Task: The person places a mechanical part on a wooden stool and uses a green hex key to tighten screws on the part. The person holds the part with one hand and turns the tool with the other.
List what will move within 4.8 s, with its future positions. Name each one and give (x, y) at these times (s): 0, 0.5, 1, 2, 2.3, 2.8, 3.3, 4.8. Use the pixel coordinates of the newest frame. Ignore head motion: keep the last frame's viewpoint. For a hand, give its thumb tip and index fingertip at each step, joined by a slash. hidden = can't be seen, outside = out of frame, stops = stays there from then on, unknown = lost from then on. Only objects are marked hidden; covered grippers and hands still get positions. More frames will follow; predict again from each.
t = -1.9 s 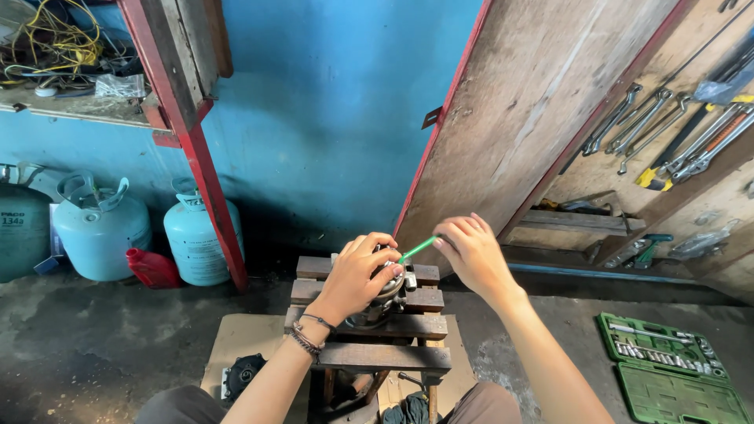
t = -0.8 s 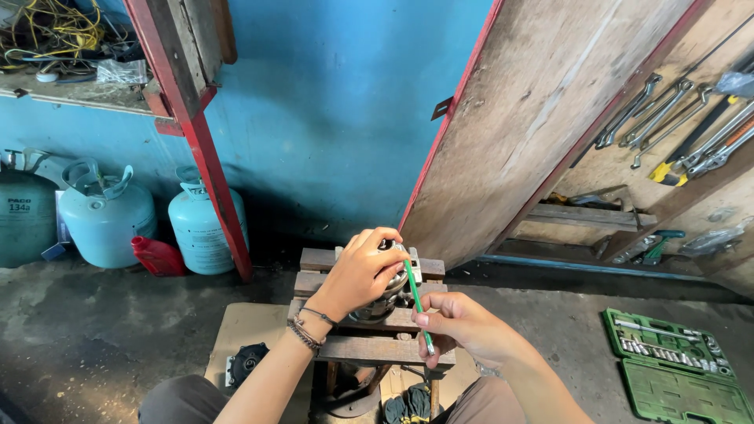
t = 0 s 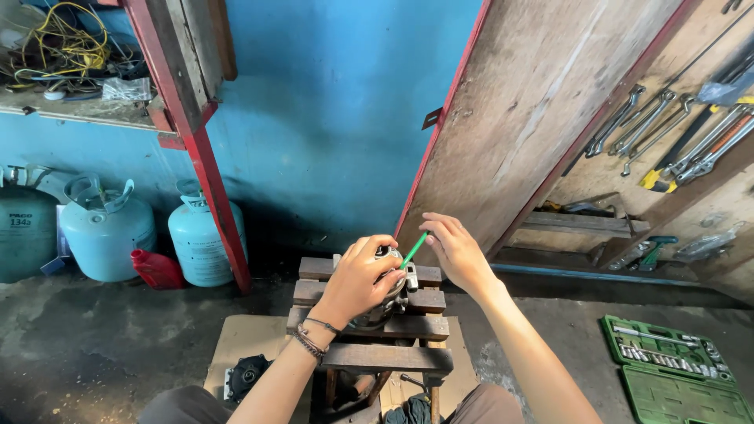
green hex key: (416, 247) (438, 267) (427, 306) (415, 249) (421, 242) (433, 293) (422, 307) (408, 310)
right hand: (426, 238)/(423, 229) (459, 270)/(459, 274) (431, 322)/(438, 331) (427, 238)/(420, 226) (436, 237)/(435, 228) (450, 314)/(454, 331) (428, 325)/(437, 340) (405, 330)/(409, 342)

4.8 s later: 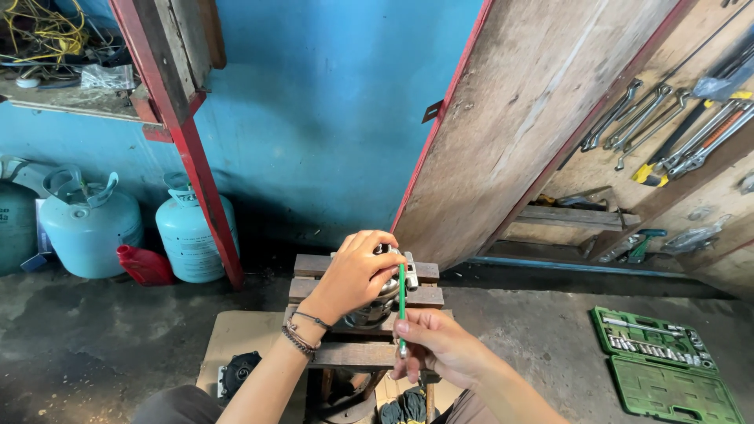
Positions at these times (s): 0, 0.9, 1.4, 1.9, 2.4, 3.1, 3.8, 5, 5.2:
green hex key: (403, 305) (438, 272) (412, 237) (436, 259) (431, 297) (437, 278) (417, 235) (436, 286) (430, 250)
left hand: (394, 273)/(402, 265) (399, 269)/(399, 265) (404, 267)/(398, 263) (401, 260)/(399, 260) (400, 268)/(404, 265) (402, 268)/(402, 265) (408, 261)/(401, 259) (400, 268)/(402, 263) (406, 266)/(401, 261)
right hand: (400, 326)/(404, 338) (461, 280)/(460, 284) (422, 225)/(418, 210) (462, 263)/(458, 267) (442, 317)/(447, 332) (463, 294)/(459, 300) (433, 224)/(428, 216) (460, 308)/(459, 313) (453, 248)/(452, 241)

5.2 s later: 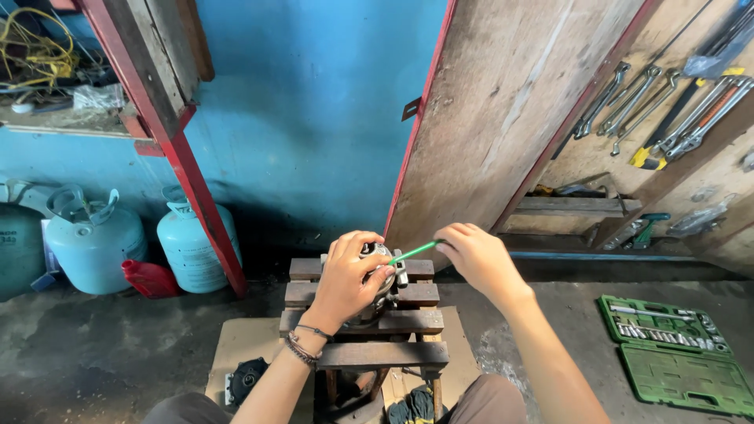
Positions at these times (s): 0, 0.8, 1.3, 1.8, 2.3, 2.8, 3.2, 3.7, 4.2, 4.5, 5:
green hex key: (418, 250) (416, 246) (419, 293) (408, 305) (399, 306) (385, 307) (428, 267) (395, 236) (415, 240) (428, 273) (418, 298)
left hand: (394, 266)/(390, 261) (394, 264)/(390, 262) (389, 268)/(391, 263) (384, 271)/(389, 265) (384, 271)/(388, 266) (381, 274)/(388, 266) (390, 271)/(389, 265) (394, 265)/(387, 260) (387, 256)/(388, 255) (387, 261)/(389, 258) (386, 268)/(390, 261)
right hand: (440, 246)/(440, 240) (437, 243)/(435, 236) (439, 323)/(439, 331) (415, 339)/(421, 339) (397, 336)/(407, 340) (378, 337)/(384, 340) (451, 279)/(449, 279) (400, 219)/(392, 207) (432, 234)/(433, 226) (450, 290)/(446, 285) (432, 331)/(421, 318)

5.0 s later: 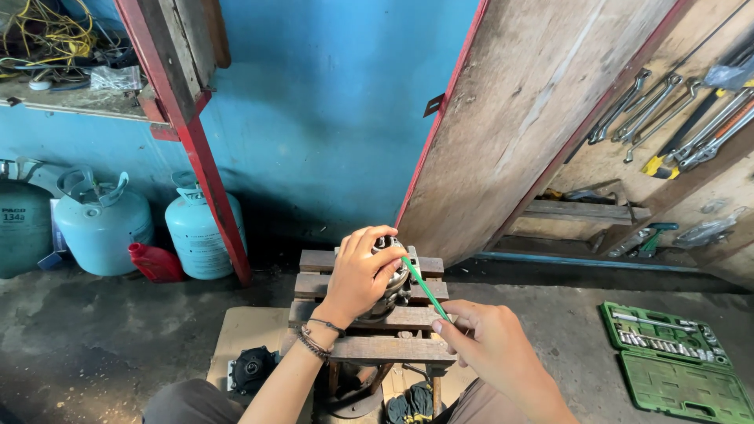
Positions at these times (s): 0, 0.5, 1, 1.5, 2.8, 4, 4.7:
green hex key: (430, 296) (441, 276) (408, 232) (432, 241) (401, 306) (435, 287) (406, 234)
right hand: (443, 330)/(432, 316) (472, 301)/(462, 294) (414, 212)/(408, 207) (456, 233)/(453, 229) (397, 352)/(397, 346) (458, 311)/(452, 314) (408, 200)/(404, 195)

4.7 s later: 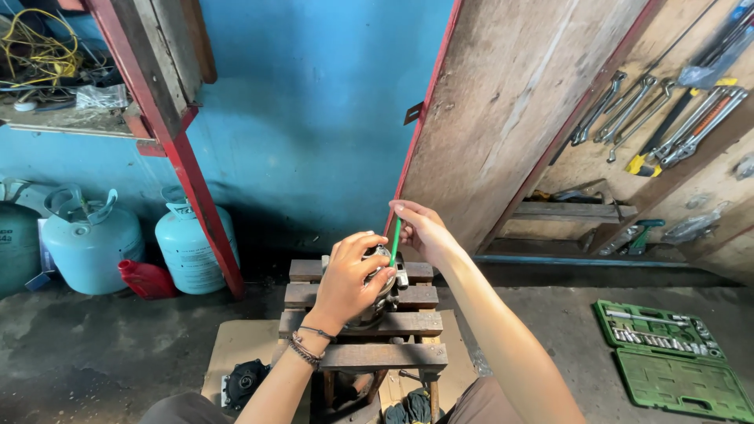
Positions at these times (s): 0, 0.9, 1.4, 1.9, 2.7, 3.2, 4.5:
green hex key: (396, 239) (421, 289) (422, 297) (409, 245) (428, 277) (420, 300) (394, 313)
left hand: (397, 268)/(389, 264) (385, 268)/(390, 262) (387, 272)/(392, 264) (397, 268)/(393, 260) (394, 268)/(393, 267) (392, 273)/(397, 271) (385, 278)/(392, 275)
right hand: (396, 206)/(393, 201) (436, 311)/(450, 315) (434, 316)/(444, 320) (425, 236)/(424, 225) (453, 290)/(451, 291) (435, 329)/(426, 327) (390, 357)/(397, 351)

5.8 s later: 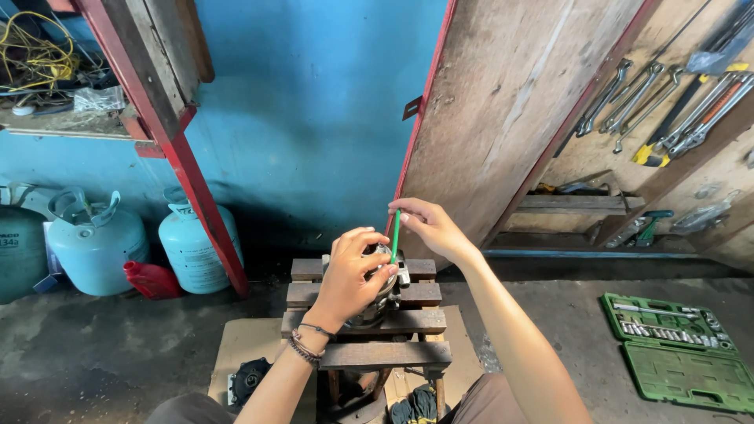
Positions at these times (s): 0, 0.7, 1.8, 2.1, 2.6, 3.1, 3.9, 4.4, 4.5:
green hex key: (396, 234) (433, 272) (390, 307) (433, 272) (399, 234) (423, 244) (414, 299) (423, 252) (413, 242)
right hand: (403, 215)/(393, 204) (461, 278)/(463, 281) (389, 343)/(390, 343) (463, 285)/(459, 286) (410, 219)/(400, 212) (449, 240)/(447, 239) (430, 333)/(423, 331) (447, 252)/(446, 246) (434, 235)/(429, 229)

